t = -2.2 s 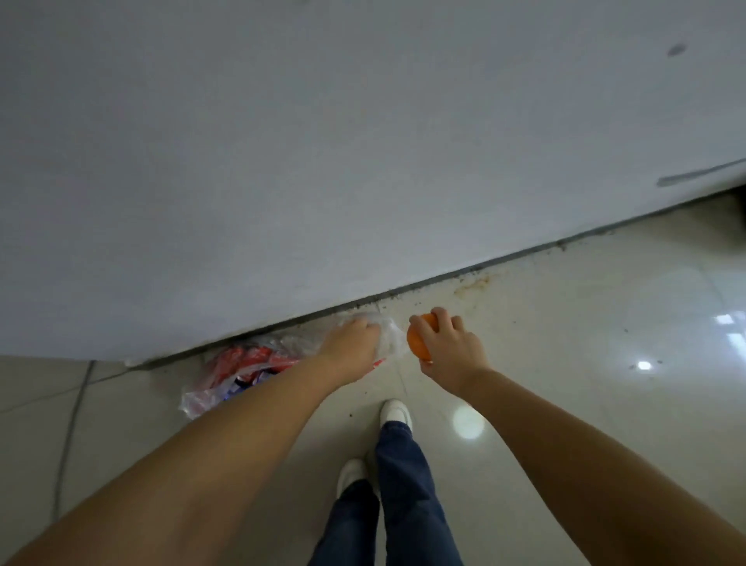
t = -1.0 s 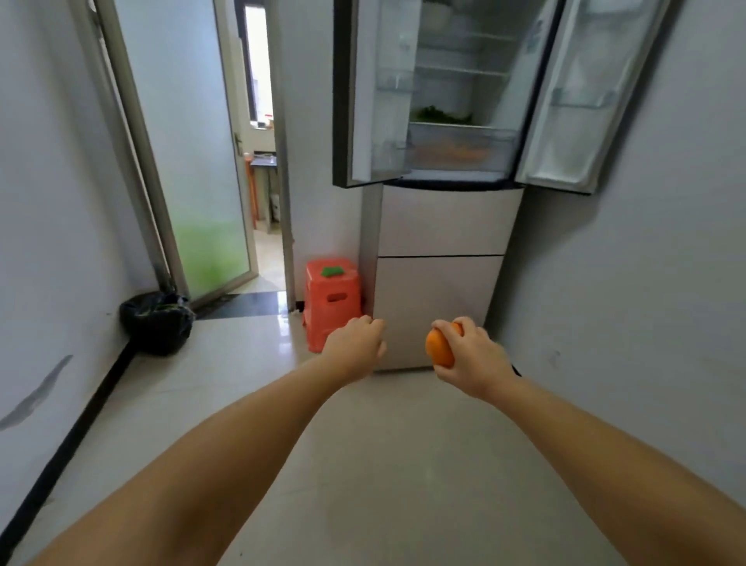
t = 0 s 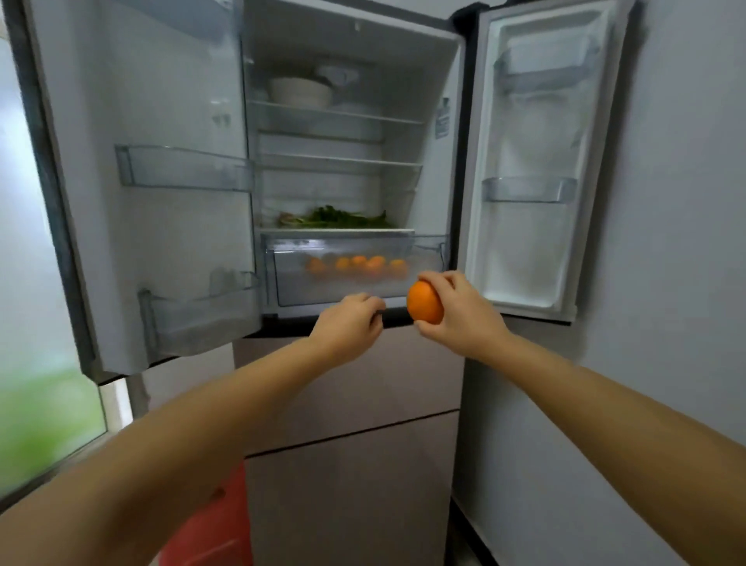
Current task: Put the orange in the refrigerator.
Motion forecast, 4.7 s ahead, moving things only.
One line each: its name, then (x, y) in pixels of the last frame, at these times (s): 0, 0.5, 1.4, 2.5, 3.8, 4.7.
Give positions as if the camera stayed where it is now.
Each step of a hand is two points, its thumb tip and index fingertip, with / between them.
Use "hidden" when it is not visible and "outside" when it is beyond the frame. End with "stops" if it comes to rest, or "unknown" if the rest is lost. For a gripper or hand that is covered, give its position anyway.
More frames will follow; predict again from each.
orange: (427, 301) (371, 210) (338, 278) (359, 256) (359, 256) hidden
clear plastic fridge drawer: (353, 272) (353, 272) (353, 272) (372, 263) (349, 255) (376, 259)
left hand: (380, 312)/(383, 301) (332, 209)/(332, 207) (326, 244)/(326, 227) (362, 224)/(355, 236) (342, 225)/(337, 235) (298, 406)/(287, 403)
right hand: (412, 321)/(419, 272) (363, 223)/(364, 194) (341, 277)/(323, 267) (388, 227)/(390, 239) (365, 225)/(361, 220) (318, 380)/(306, 376)

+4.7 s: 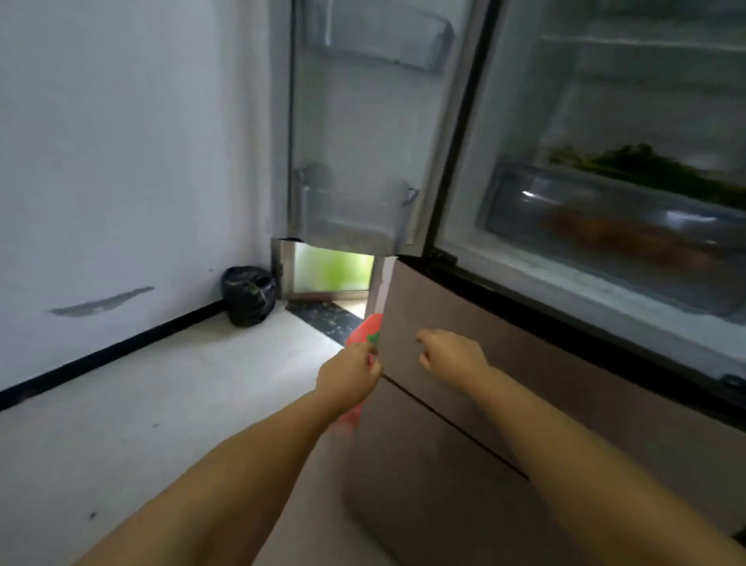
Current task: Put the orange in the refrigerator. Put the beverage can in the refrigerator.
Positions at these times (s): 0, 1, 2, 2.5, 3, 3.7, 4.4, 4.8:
left hand: (379, 357)/(379, 347) outside unknown
right hand: (419, 349)/(418, 336) outside outside outside outside outside outside outside

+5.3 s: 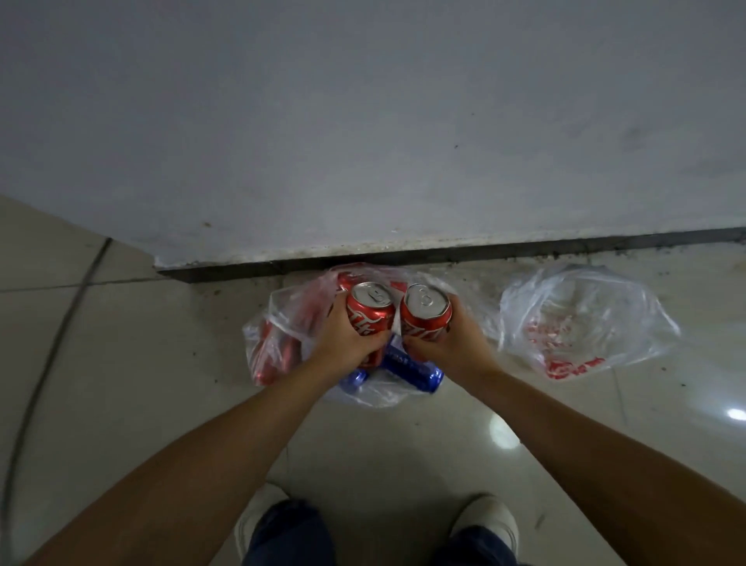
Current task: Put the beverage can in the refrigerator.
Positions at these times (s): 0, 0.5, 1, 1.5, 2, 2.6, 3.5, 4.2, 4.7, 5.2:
red Coca-Cola can: (369, 321) (371, 460) hidden hidden hidden hidden hidden hidden hidden hidden
red Coca-Cola can: (424, 320) (701, 453) hidden hidden hidden hidden hidden hidden hidden hidden
left hand: (400, 336)/(368, 294) outside/(382, 338) unknown
right hand: (403, 345)/(426, 298) outside/(637, 360) unknown

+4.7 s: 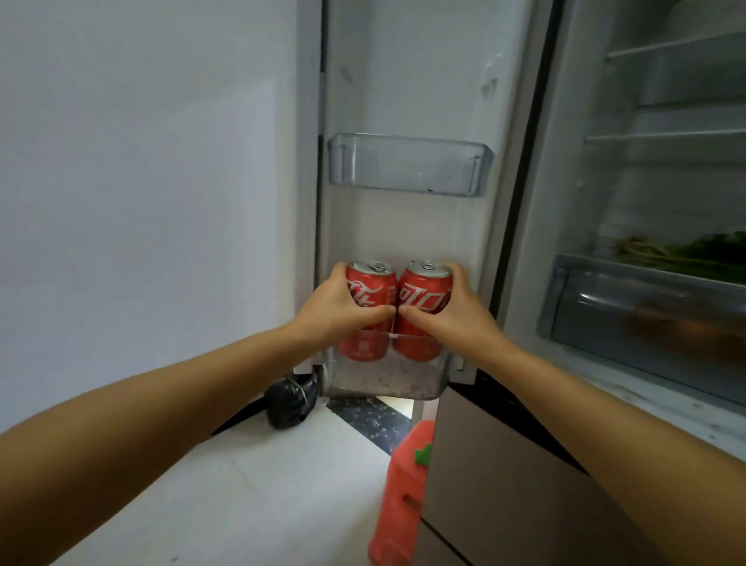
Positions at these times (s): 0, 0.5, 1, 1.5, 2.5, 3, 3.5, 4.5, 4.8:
red Coca-Cola can: (367, 310) (360, 329) (356, 333) (356, 333) hidden hidden hidden hidden hidden
red Coca-Cola can: (422, 309) (415, 335) (412, 340) (412, 340) hidden hidden hidden hidden hidden
left hand: (395, 311)/(365, 273) (389, 322)/(361, 284) (374, 321)/(349, 258) (289, 439)/(273, 395) unknown
right hand: (397, 307)/(429, 265) (391, 321)/(420, 289) (409, 311)/(439, 274) (334, 445)/(336, 428) unknown

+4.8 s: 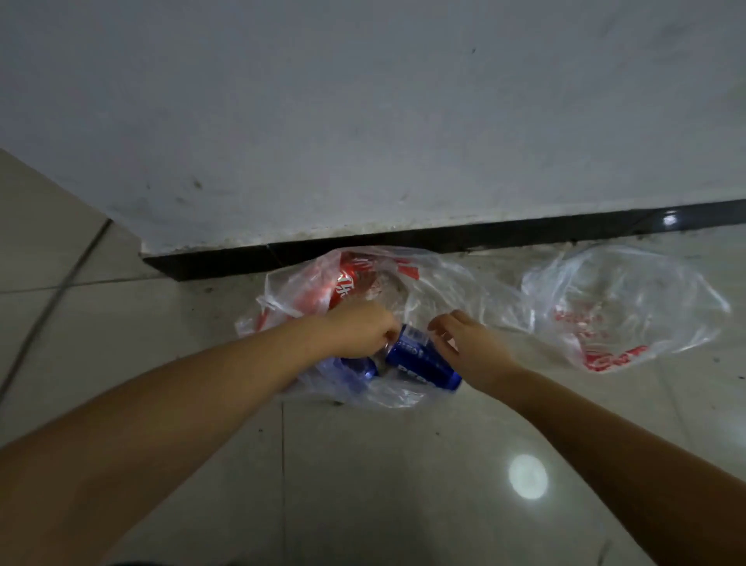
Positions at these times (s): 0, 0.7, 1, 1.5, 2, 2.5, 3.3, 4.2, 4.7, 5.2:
blue Pepsi can: (353, 368) (350, 345) (346, 326) (347, 331) (326, 274) hidden hidden hidden hidden hidden
blue Pepsi can: (424, 359) (414, 334) (403, 329) (397, 328) (452, 311) hidden hidden hidden hidden hidden
left hand: (384, 338)/(389, 344) (369, 369)/(369, 327) (363, 350)/(346, 302) (364, 353)/(345, 302) (364, 305)/(320, 237) unknown
right hand: (431, 333)/(428, 325) (416, 355)/(430, 305) (390, 357)/(409, 307) (381, 355)/(395, 309) (416, 345)/(453, 274) unknown

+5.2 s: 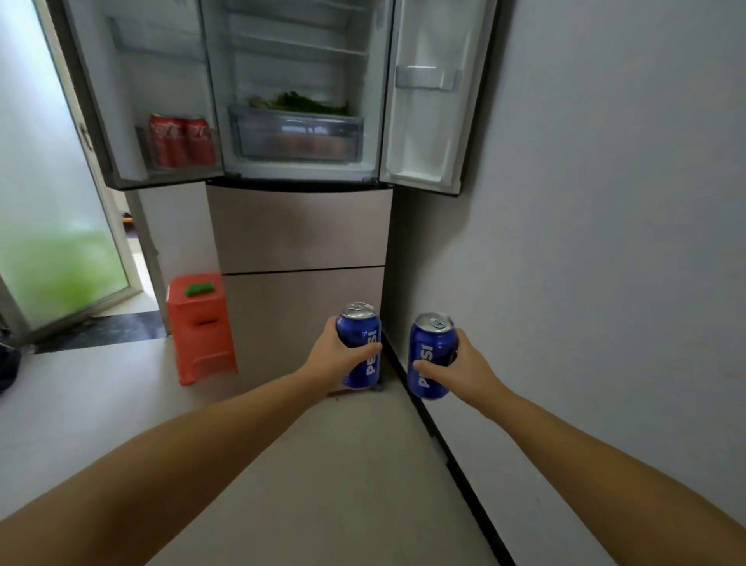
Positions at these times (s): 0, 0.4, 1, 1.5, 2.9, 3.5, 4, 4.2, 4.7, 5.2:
blue Pepsi can: (359, 345) (319, 262) (228, 58) outside (135, 20) (135, 20) hidden hidden hidden hidden
blue Pepsi can: (431, 356) (380, 251) (267, 66) outside (170, 30) (170, 30) hidden hidden hidden hidden
left hand: (379, 348)/(356, 320) (337, 257)/(316, 245) (245, 62)/(227, 39) outside (191, 89)/(163, 75) (183, 278)/(169, 284) outside outside unknown
right hand: (414, 366)/(431, 334) (371, 251)/(377, 228) (261, 71)/(266, 47) outside (217, 90)/(211, 85) (202, 258)/(188, 257) outside outside unknown

